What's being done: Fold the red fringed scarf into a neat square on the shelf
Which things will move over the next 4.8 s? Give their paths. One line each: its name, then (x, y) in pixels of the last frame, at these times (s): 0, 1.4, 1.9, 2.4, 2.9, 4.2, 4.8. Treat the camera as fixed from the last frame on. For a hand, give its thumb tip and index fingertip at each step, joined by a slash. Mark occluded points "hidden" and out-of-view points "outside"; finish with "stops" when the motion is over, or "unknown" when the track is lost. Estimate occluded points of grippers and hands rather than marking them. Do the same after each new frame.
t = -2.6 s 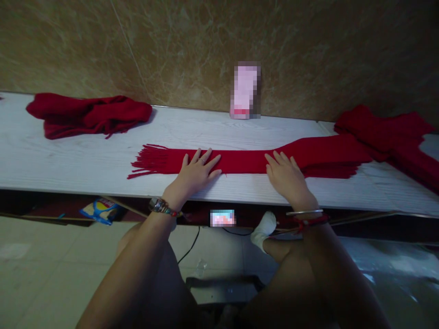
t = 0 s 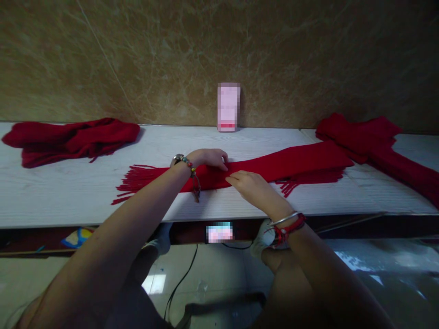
red fringed scarf: (247, 168) (324, 151) (322, 160) (286, 158) (232, 166) stops
left hand: (226, 171)/(228, 166) (349, 130)/(331, 104) (299, 166)/(307, 145) (264, 162)/(277, 152) (211, 175)/(218, 158) (197, 169)/(213, 157) (225, 178)/(232, 159)
right hand: (236, 184)/(227, 183) (360, 119)/(349, 109) (366, 159)/(356, 149) (322, 162)/(313, 154) (269, 155)/(257, 150) (262, 163)/(242, 155) (262, 170)/(241, 164)

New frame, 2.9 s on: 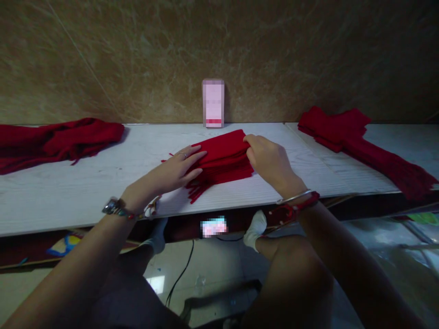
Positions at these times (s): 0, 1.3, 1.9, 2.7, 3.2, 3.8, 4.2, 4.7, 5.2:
left hand: (198, 170)/(205, 154) (184, 165)/(199, 152) (211, 172)/(217, 153) (218, 169)/(225, 158) (228, 160)/(226, 144) (227, 176)/(225, 149) (224, 176)/(222, 149) (223, 180)/(221, 150) (224, 175)/(216, 145)
right hand: (252, 147)/(241, 143) (246, 156)/(227, 149) (246, 162)/(227, 158) (243, 158)/(233, 152) (239, 142)/(232, 134) (249, 147)/(242, 136) (238, 156)/(231, 146) (239, 159)/(233, 149) (234, 149)/(227, 135)

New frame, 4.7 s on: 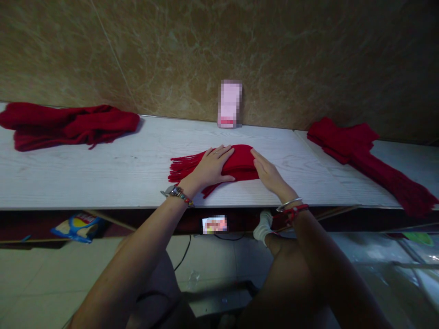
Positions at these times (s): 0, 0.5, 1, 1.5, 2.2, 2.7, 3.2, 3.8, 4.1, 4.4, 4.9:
red fringed scarf: (225, 164) (227, 162) (228, 161) (230, 160) (226, 165) (231, 167) (233, 160) (240, 155) (239, 152) (236, 149) (231, 142)
left hand: (233, 178)/(234, 150) (237, 174)/(231, 144) (230, 178)/(231, 145) (233, 173)/(239, 147) (224, 168)/(228, 157) (214, 164)/(226, 158) (224, 169)/(235, 151) (226, 157)/(237, 141) (226, 151)/(232, 135) (227, 147)/(227, 134) (223, 134)/(218, 127)
right hand: (252, 160)/(246, 150) (249, 149)/(244, 136) (263, 151)/(255, 141) (271, 164)/(270, 148) (251, 159)/(252, 141) (238, 153)/(231, 142) (247, 176)/(242, 156) (263, 164)/(250, 153) (248, 174)/(239, 172) (236, 177)/(233, 166) (239, 174)/(236, 165)

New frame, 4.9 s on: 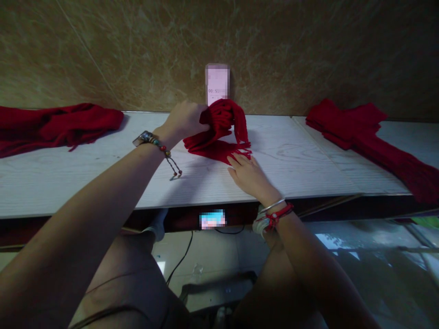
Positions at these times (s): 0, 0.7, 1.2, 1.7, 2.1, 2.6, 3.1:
red fringed scarf: (218, 133) (206, 150) (204, 150) (187, 154) (193, 157) stops
left hand: (209, 125)/(204, 118) (174, 151)/(175, 139) (176, 153)/(178, 140) (137, 148)/(131, 129) (130, 164)/(130, 140) (134, 171)/(132, 141) (146, 161)/(144, 140)
right hand: (230, 168)/(227, 158) (283, 172)/(275, 165) (244, 161)/(240, 148) (268, 166)/(261, 156) (277, 166)/(270, 157) (285, 160)/(277, 152) (265, 159)/(261, 151)

